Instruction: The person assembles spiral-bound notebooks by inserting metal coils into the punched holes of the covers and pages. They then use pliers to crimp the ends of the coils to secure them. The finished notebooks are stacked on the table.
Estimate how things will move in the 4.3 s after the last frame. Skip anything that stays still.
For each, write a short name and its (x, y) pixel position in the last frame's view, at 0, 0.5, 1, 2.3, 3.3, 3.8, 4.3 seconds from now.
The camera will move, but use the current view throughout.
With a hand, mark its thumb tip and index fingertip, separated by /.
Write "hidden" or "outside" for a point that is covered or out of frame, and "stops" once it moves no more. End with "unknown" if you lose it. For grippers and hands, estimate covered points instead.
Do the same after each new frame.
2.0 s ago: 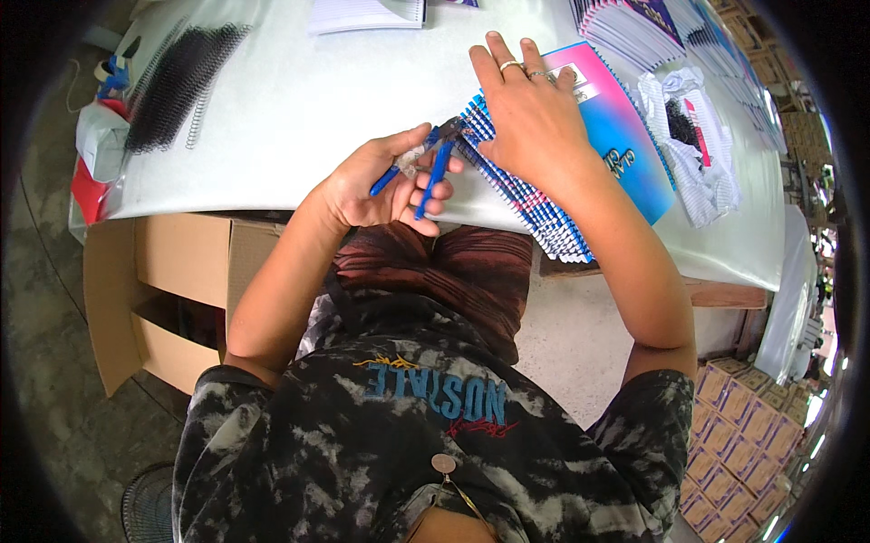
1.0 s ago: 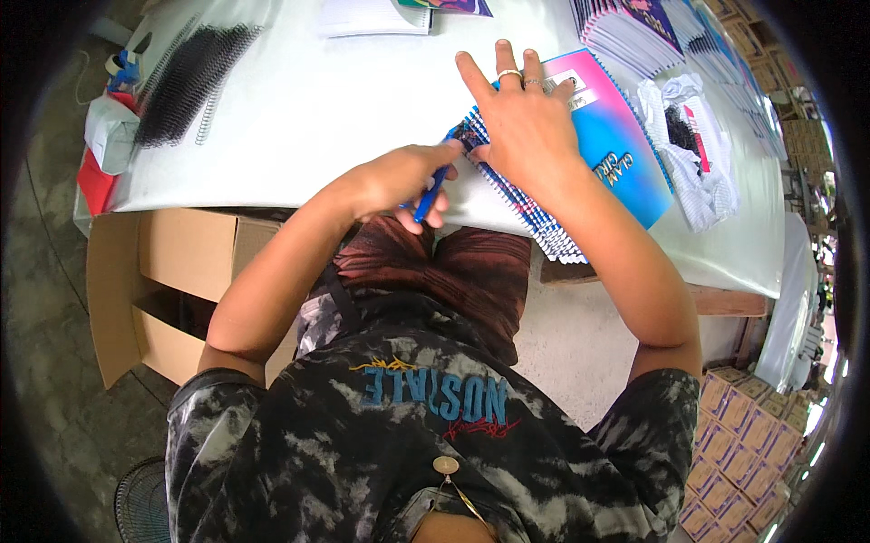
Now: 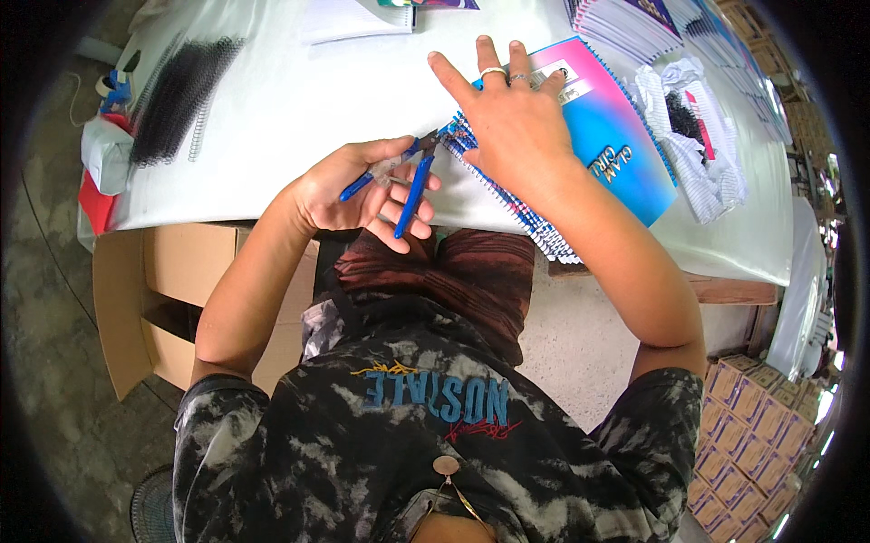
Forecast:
blue-handled pliers: (409, 168) (421, 184) (409, 165) outside outside outside outside
stack of spiral-bound Glam Girl notebooks: (585, 149) (585, 149) (585, 149) (585, 149) (569, 142) (553, 151) (511, 156)
left hand: (404, 133)/(436, 187) (419, 150)/(431, 199) (405, 132)/(438, 183) (356, 16)/(326, 3) (441, 0)/outside (507, 256)/(553, 216) (458, 224)/(418, 112)
right hand: (478, 134)/(437, 52) (477, 133)/(435, 53) (477, 132)/(435, 54) outside (631, 138)/(625, 130) (608, 135)/(594, 131) (687, 143)/(590, 64)

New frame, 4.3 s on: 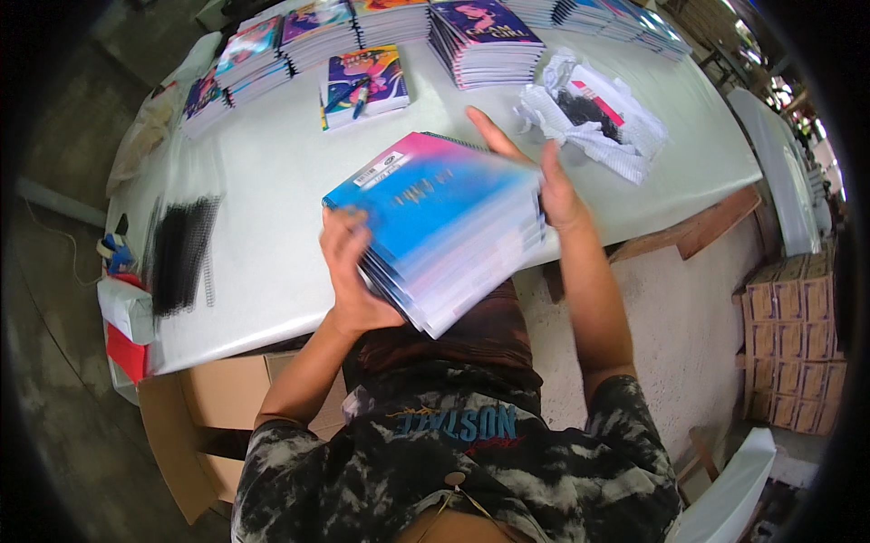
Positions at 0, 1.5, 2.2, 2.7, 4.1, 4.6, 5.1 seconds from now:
blue-handled pliers: (352, 96) (492, 265) (439, 291) (444, 311) hidden (509, 149) (509, 149)
stack of spiral-bound Glam Girl notebooks: (435, 228) (362, 190) (351, 175) (359, 187) (519, 177) (593, 255) (591, 269)
spiral notebook with pink woman on purple cover: hidden hidden hidden hidden (353, 176) (328, 179) (204, 187)
spiral notebook with blue-dressed woman on cover: hidden (307, 161) (319, 157) (350, 181) hidden (573, 241) (573, 254)
left hand: (425, 291)/(361, 226) (338, 185)/(347, 152) (348, 202)/(369, 177) (316, 245)/(320, 246) (356, 209)/(331, 182) (295, 201)/(277, 209) (176, 235)/(170, 233)
right hand: (554, 142)/(468, 125) (455, 78)/(437, 81) (463, 91)/(447, 90) (454, 334)/(450, 318) (552, 190)/(512, 164) (569, 223)/(548, 204) (564, 236)/(541, 217)

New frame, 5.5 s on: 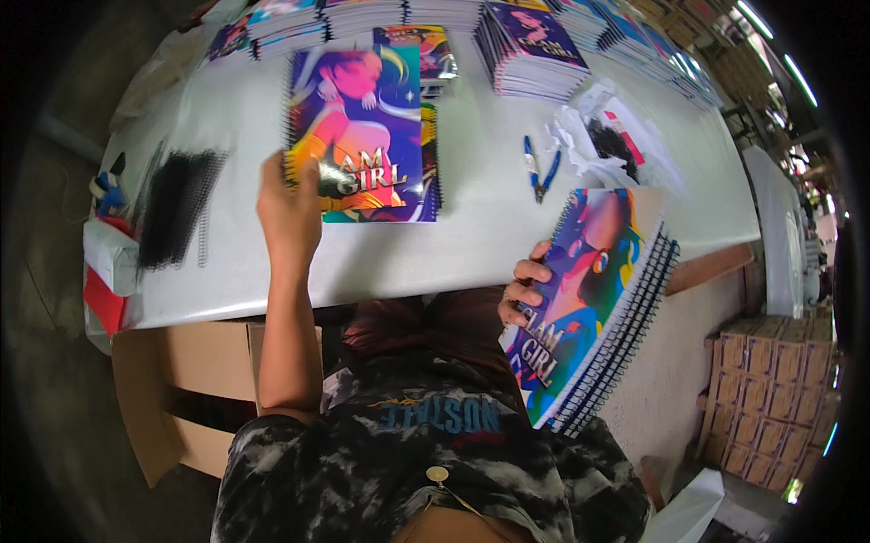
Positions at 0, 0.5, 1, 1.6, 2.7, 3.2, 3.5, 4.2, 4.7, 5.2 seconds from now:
stack of spiral-bound Glam Girl notebooks: (590, 307) (573, 304) (598, 332) (597, 318) (604, 321) (582, 315) (586, 319) (601, 330) (598, 333) (596, 342)
spiral notebook with pink woman on purple cover: (356, 133) (385, 144) (385, 144) (385, 144) (385, 144) (383, 145) (357, 130) (585, 327) (574, 326) (579, 335)
spiral notebook with pink woman on purple cover: (430, 170) (430, 170) (430, 170) (430, 170) (430, 170) (430, 170) (430, 170) (429, 202) (482, 268) (509, 272)
spiral notebook with blue-dressed woman on cover: (579, 299) (569, 280) (570, 282) (375, 117) (531, 225) (567, 305) (575, 310) (644, 242) (614, 252) (580, 264)
left hand: (317, 162)/(294, 151) (522, 376)/(538, 308) (488, 329)/(511, 281) (305, 138)/(305, 110) (481, 299)/(492, 259) (350, 145)/(316, 144) (346, 178)/(330, 163) (419, 268)/(441, 240) (461, 327)/(490, 309) (474, 379)/(481, 374)
right hand: (578, 269)/(546, 243) (572, 282)/(540, 251) (590, 290)/(563, 267) (591, 278)/(579, 268) (583, 269)/(583, 275) (569, 272)/(538, 247) (572, 271)/(551, 257) (591, 284)/(572, 273) (589, 292)/(567, 277) (583, 298)/(553, 273)

